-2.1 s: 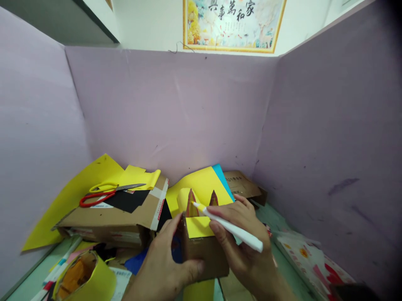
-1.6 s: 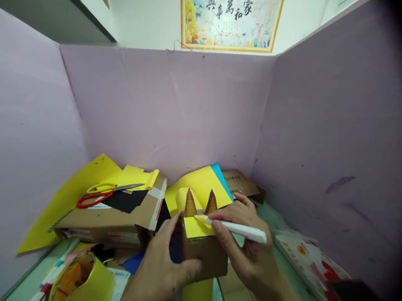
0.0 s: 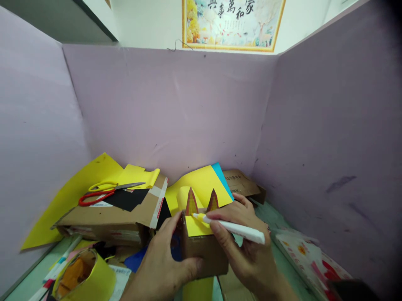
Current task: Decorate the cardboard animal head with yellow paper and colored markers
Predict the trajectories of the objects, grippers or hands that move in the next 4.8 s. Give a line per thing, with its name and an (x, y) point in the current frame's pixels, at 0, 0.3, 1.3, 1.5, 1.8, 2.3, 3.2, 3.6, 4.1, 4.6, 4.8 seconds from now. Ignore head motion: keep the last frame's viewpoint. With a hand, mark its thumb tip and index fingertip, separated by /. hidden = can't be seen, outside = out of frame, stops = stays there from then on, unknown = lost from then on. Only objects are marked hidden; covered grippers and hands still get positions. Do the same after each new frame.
cardboard animal head with pointed ears: (204, 238) (204, 238) (206, 240) (205, 240) (205, 240) (205, 241) (205, 240) (208, 243) (198, 229) (200, 233) (201, 234)
white marker with yellow tip: (229, 227) (229, 224) (229, 222) (230, 227) (228, 221) (227, 222) (234, 224) (260, 234) outside outside outside
left hand: (201, 257)/(190, 211) (204, 257)/(192, 210) (205, 259)/(194, 211) (204, 259)/(194, 212) (205, 260)/(194, 212) (203, 261)/(194, 211) (204, 257)/(193, 211) (202, 256)/(189, 212) (203, 245)/(189, 214) (209, 248)/(196, 218) (209, 250)/(194, 217)
right hand: (215, 222)/(208, 222) (216, 220)/(210, 218) (216, 220)/(210, 215) (215, 225)/(209, 225) (215, 220)/(209, 213) (214, 221)/(208, 215) (219, 220)/(213, 220) (233, 220)/(225, 213) outside/(330, 278) outside outside

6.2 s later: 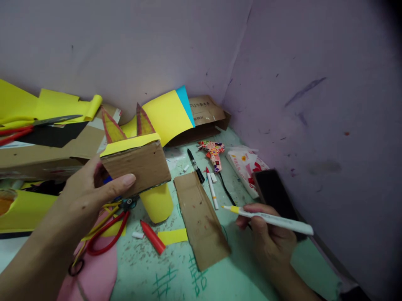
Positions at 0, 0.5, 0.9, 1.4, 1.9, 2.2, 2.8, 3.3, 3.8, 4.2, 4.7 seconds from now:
white marker with yellow tip: (268, 219) (244, 208) (227, 204) (223, 200) (220, 203) (220, 203) (220, 203) (220, 203) hidden hidden hidden
black pen: (195, 166) (195, 166) (195, 166) (195, 166) (195, 166) (195, 165) (293, 153) (276, 142) (199, 167) (214, 168) (210, 195)
left hand: (139, 173)/(131, 156) (133, 174)/(131, 156) (137, 173)/(132, 155) (135, 174)/(130, 157) (130, 176)/(129, 156) (132, 175)/(128, 149) (132, 174)/(125, 153) (131, 171)/(126, 159) (136, 172)/(129, 156) (135, 175)/(134, 153) (131, 175)/(131, 151)
right hand: (249, 214)/(242, 210) (237, 207)/(229, 196) (239, 210)/(217, 199) (237, 207)/(217, 194) (193, 156)/(197, 157) (186, 153)/(189, 150) (248, 121)/(246, 107) (241, 123)/(246, 121) (164, 166)/(174, 151) (183, 144)/(178, 139) (174, 178)/(173, 170)

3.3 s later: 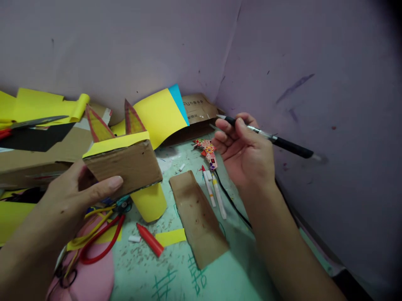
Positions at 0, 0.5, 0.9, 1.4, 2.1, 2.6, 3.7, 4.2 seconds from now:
cardboard animal head with pointed ears: (122, 159) (122, 159) (132, 160) stops
black pen: (270, 138) (194, 166) (205, 165) (199, 197) (192, 194) stops
left hand: (124, 174)/(118, 161) (129, 174)/(121, 157) (128, 177)/(127, 154) (124, 178)/(123, 152) (122, 179)/(125, 152) (123, 178)/(123, 151) stops
right hand: (235, 120)/(240, 118) (159, 167)/(168, 150) (177, 144)/(173, 138) (169, 179)/(168, 170) (166, 176)/(161, 174) (160, 175)/(159, 175) stops

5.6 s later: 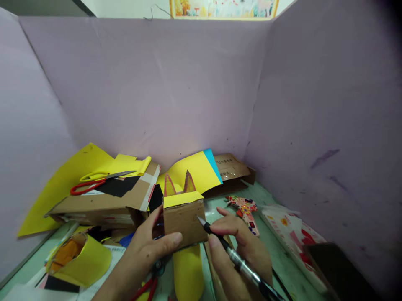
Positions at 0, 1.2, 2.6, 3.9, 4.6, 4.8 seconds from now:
black pen: (241, 263) (218, 267) (223, 265) stops
left hand: (181, 231)/(175, 202) (186, 240)/(178, 205) stops
right hand: (213, 235)/(210, 235) (198, 241)/(195, 240) (196, 238)/(192, 234) (197, 241)/(190, 241) (197, 239)/(195, 234) (196, 237)/(192, 235)

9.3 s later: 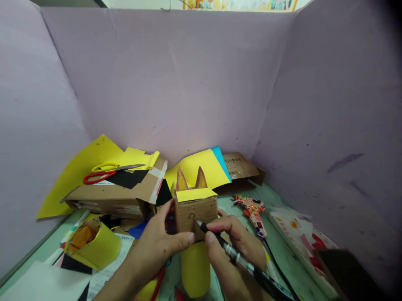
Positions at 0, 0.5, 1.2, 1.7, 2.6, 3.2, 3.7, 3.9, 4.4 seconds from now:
black pen: (241, 261) (243, 260) (241, 259) (234, 263) (236, 259) (232, 260) (232, 262) (232, 262) (237, 263)

